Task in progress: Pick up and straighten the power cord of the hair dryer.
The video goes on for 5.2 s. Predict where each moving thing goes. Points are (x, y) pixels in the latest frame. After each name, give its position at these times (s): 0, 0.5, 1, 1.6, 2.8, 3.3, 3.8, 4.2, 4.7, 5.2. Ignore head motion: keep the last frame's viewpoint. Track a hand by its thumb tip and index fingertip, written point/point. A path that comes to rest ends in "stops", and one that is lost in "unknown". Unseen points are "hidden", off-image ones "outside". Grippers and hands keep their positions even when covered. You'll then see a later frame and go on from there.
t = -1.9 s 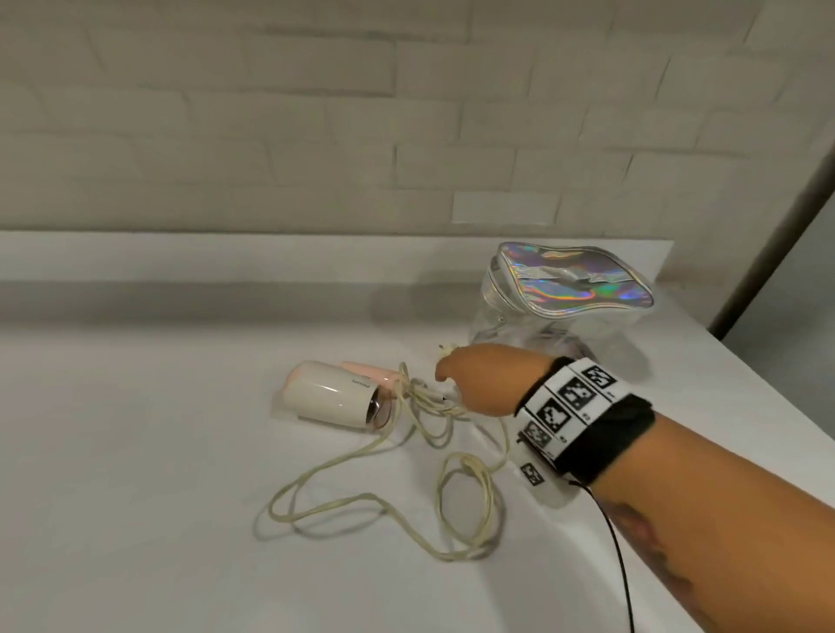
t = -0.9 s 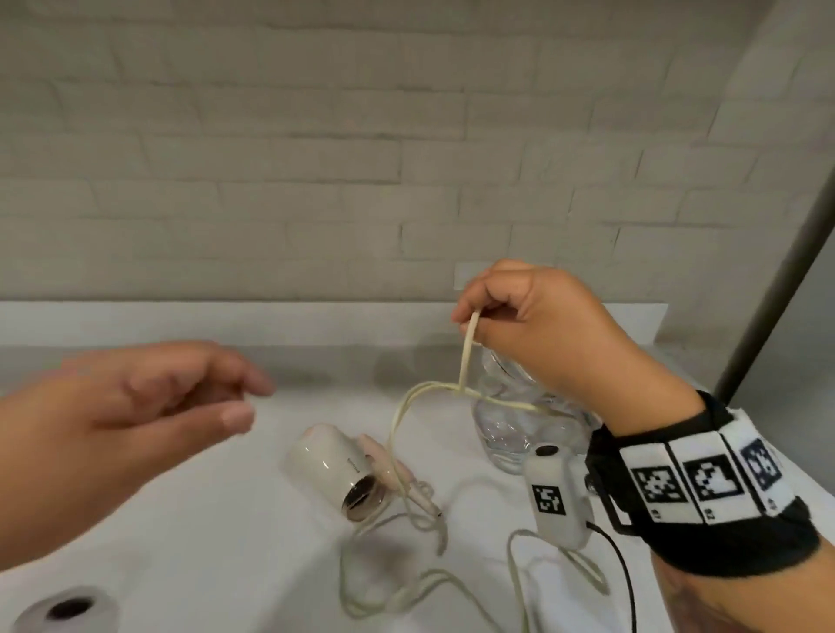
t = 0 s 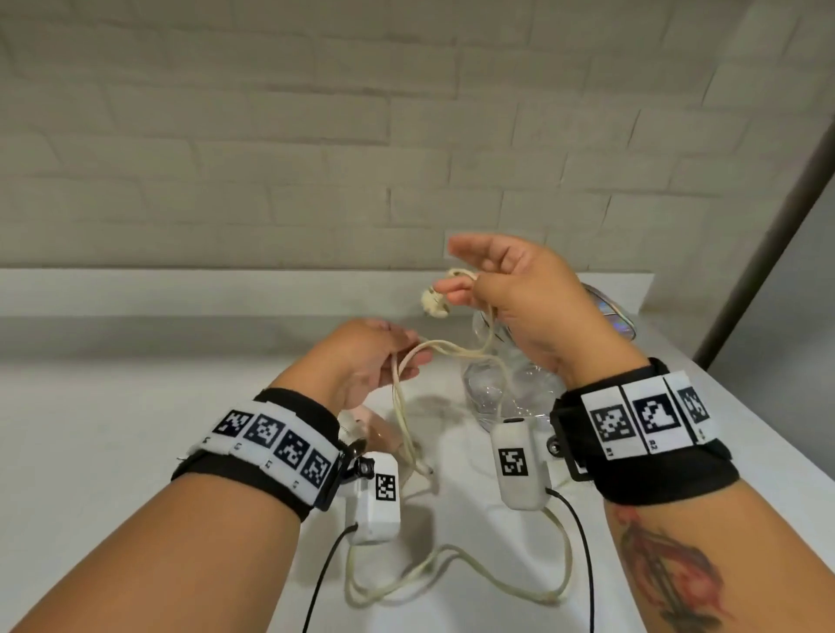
cream power cord with plug: (424, 392) (426, 409) (430, 423) (387, 372) (393, 257) (395, 263) (397, 242) (380, 244) (422, 296) (398, 294)
left hand: (411, 336)/(419, 338) (431, 314)/(452, 302) (426, 351)/(426, 361) (377, 231)/(394, 265) (290, 219)/(295, 249) (309, 308)/(341, 323) (328, 226)/(344, 260) (256, 267)/(273, 302) (418, 277)/(397, 305) (328, 348)/(340, 349)
right hand: (470, 290)/(449, 246) (435, 355)/(407, 342) (440, 314)/(427, 331) (424, 266)/(398, 266) (440, 272)/(456, 308) (474, 231)/(483, 269) (454, 265)/(463, 299) (481, 282)/(490, 314) (431, 295)/(440, 328) (473, 299)/(471, 323)

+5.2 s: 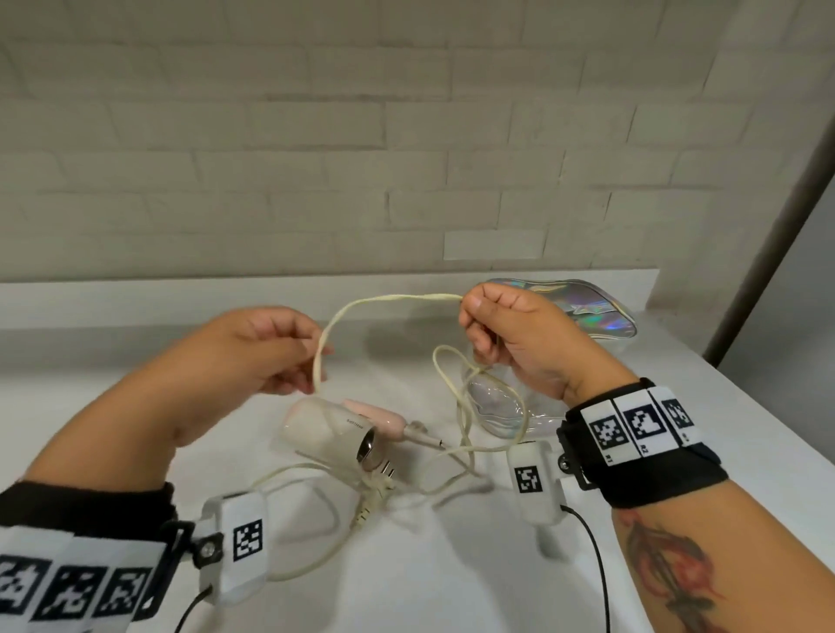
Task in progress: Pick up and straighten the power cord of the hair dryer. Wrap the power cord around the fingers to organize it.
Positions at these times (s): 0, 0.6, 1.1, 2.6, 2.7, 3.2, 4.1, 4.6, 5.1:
cream power cord with plug: (391, 298) (440, 354) (405, 281) (409, 377) (399, 385) (395, 356) (384, 397) (394, 392) (346, 360)
left hand: (323, 353)/(334, 353) (436, 299)/(410, 314) (358, 364)/(362, 363) (424, 330)/(433, 362) (421, 324)/(418, 346) (380, 368)/(400, 387) (376, 359)/(379, 387) (394, 341)/(394, 365) (340, 351)/(336, 389)
right hand: (467, 300)/(465, 324) (424, 314)/(434, 340) (477, 309)/(474, 331) (426, 339)/(398, 327) (414, 345)/(402, 339) (506, 262)/(498, 278) (389, 357)/(403, 372) (415, 326)/(356, 275) (454, 228)/(460, 259)

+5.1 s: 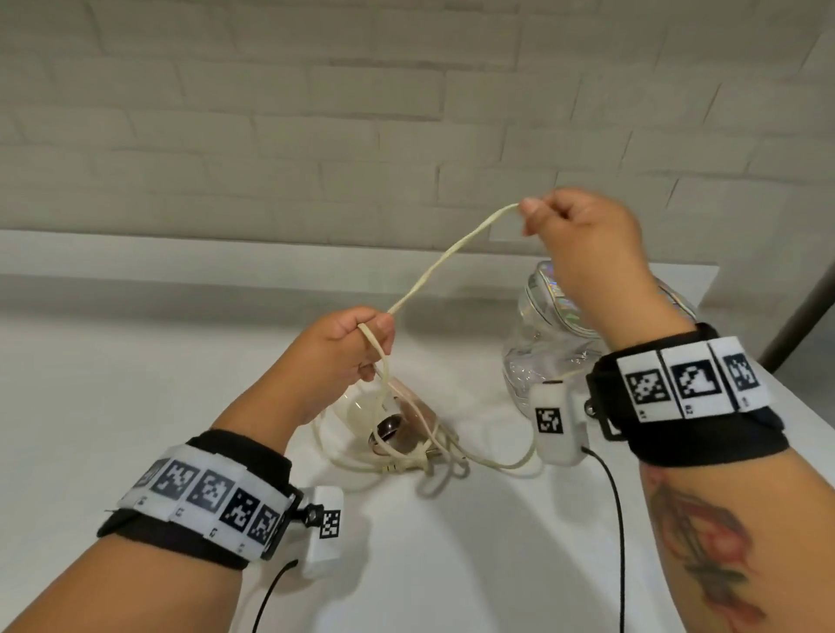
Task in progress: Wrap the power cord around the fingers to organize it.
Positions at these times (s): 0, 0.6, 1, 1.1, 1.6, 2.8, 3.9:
white and pink hair dryer: (384, 416) (384, 416) (384, 416) (384, 416) (384, 416) (384, 416) (411, 392)
cream power cord with plug: (398, 326) (406, 378) (399, 318) (390, 351) (384, 352) (457, 379) (468, 314)
left hand: (391, 317)/(386, 353) (426, 318)/(428, 339) (392, 319)/(383, 356) (405, 315)/(396, 352) (392, 325)/(403, 365) (465, 298)/(494, 317) (445, 304)/(451, 322)
right hand: (520, 199)/(521, 232) (430, 328)/(391, 270) (568, 200)/(533, 173) (532, 261)/(485, 188) (445, 258)/(464, 285) (507, 398)/(482, 369) (422, 363)/(424, 327)

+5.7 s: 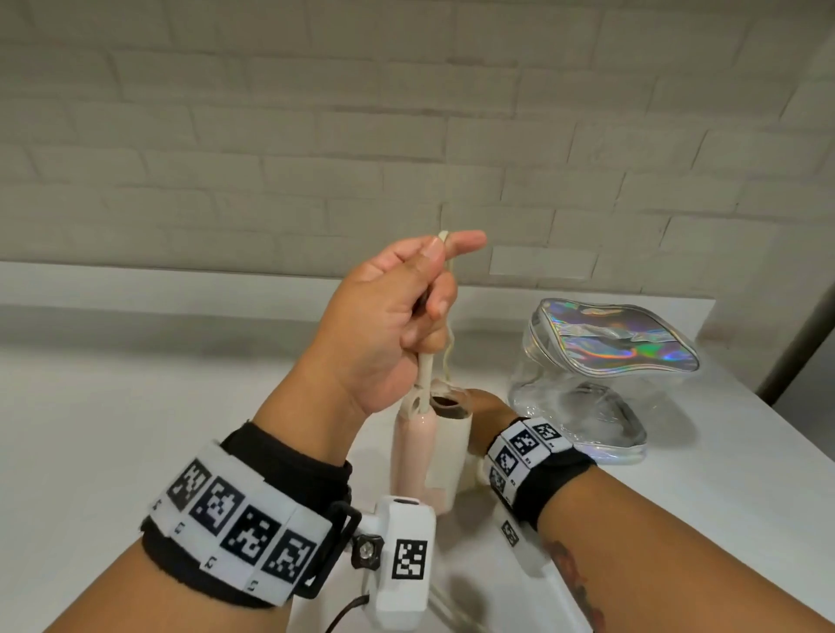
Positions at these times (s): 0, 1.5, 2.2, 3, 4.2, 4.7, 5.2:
white and pink hair dryer: (429, 453) (356, 414) (375, 476) (373, 458) (355, 463) (352, 492) (368, 473)
cream power cord with plug: (445, 339) (390, 360) (421, 329) (399, 367) (349, 361) (387, 335) (350, 323)
left hand: (438, 246)/(476, 242) (364, 253)/(332, 211) (460, 354)/(494, 387) (402, 325)/(416, 268) (346, 270)/(354, 245) (437, 360)/(472, 389) (369, 279)/(376, 245)
right hand: (431, 432)/(436, 424) (429, 385)/(464, 400) (441, 276)/(457, 296) (429, 381)/(455, 393) (379, 402)/(399, 414) (391, 292)/(396, 291) (376, 419)/(374, 429)

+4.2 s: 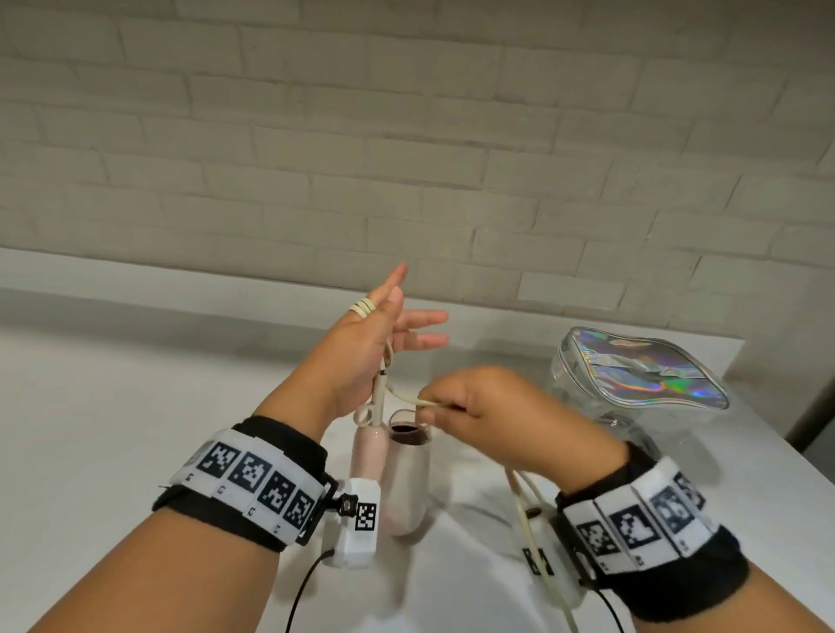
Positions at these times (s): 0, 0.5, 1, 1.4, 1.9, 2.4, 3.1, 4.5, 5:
white and pink hair dryer: (390, 470) (397, 494) (404, 479) (406, 491) (419, 500) (419, 483) (428, 503) (435, 497) (431, 483)
cream power cord with plug: (391, 372) (433, 350) (394, 336) (439, 371) (451, 383) (425, 344) (467, 395) (449, 365) (435, 356)
left hand: (395, 287)/(401, 264) (480, 377)/(510, 407) (416, 297)/(422, 266) (468, 318)/(494, 385) (499, 369)/(539, 354) (464, 325)/(441, 279) (510, 428)/(543, 448) (490, 356)/(534, 355) (459, 315)/(494, 325)
right hand: (419, 413)/(436, 426) (440, 311)/(445, 311) (411, 429)/(409, 439) (455, 378)/(455, 397) (456, 387)/(440, 397) (454, 445)/(459, 450) (472, 356)/(476, 368) (461, 403)/(456, 422) (479, 416)/(475, 418)

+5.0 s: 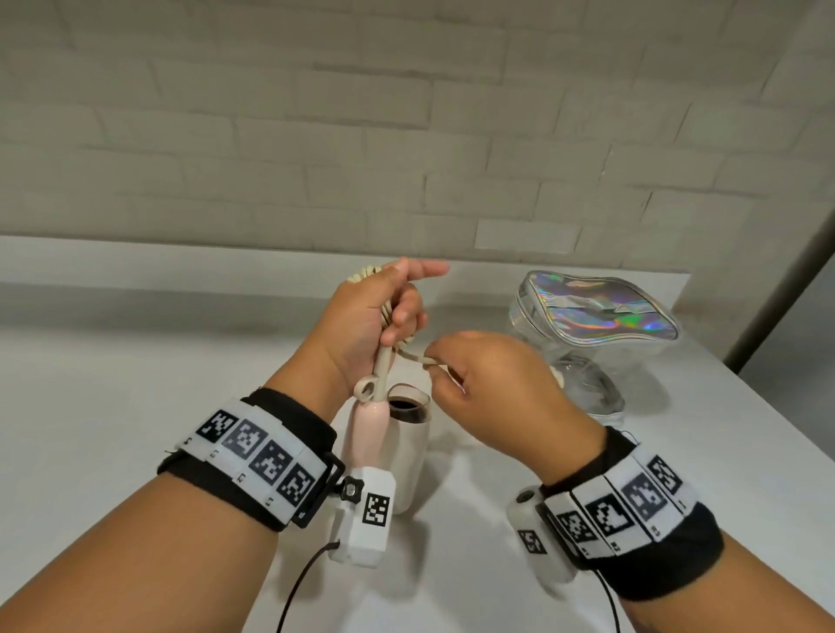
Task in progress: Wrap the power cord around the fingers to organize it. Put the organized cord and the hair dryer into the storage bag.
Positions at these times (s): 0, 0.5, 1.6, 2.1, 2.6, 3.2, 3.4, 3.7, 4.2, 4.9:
white and pink hair dryer: (390, 444) (398, 453) (400, 440) (406, 439) (412, 443) (408, 440) (407, 438) (409, 437) (414, 438) (430, 428)
cream power cord with plug: (385, 311) (421, 314) (427, 312) (446, 332) (462, 343) (456, 336) (454, 331) (452, 325) (448, 315) (460, 330)
left hand: (407, 264)/(446, 273) (472, 324)/(463, 379) (398, 246)/(407, 295) (445, 278)/(435, 309) (473, 313)/(470, 320) (456, 303)/(453, 303) (445, 303)/(447, 307) (445, 286)/(453, 297) (432, 282)/(446, 263) (470, 322)/(468, 298)
right hand: (435, 370)/(432, 372) (449, 307)/(419, 287) (458, 366)/(449, 374) (469, 314)/(438, 321) (455, 311)/(441, 316) (477, 299)/(455, 305) (490, 294)/(475, 300) (463, 315)/(457, 311) (461, 314)/(446, 297) (460, 325)/(435, 313)

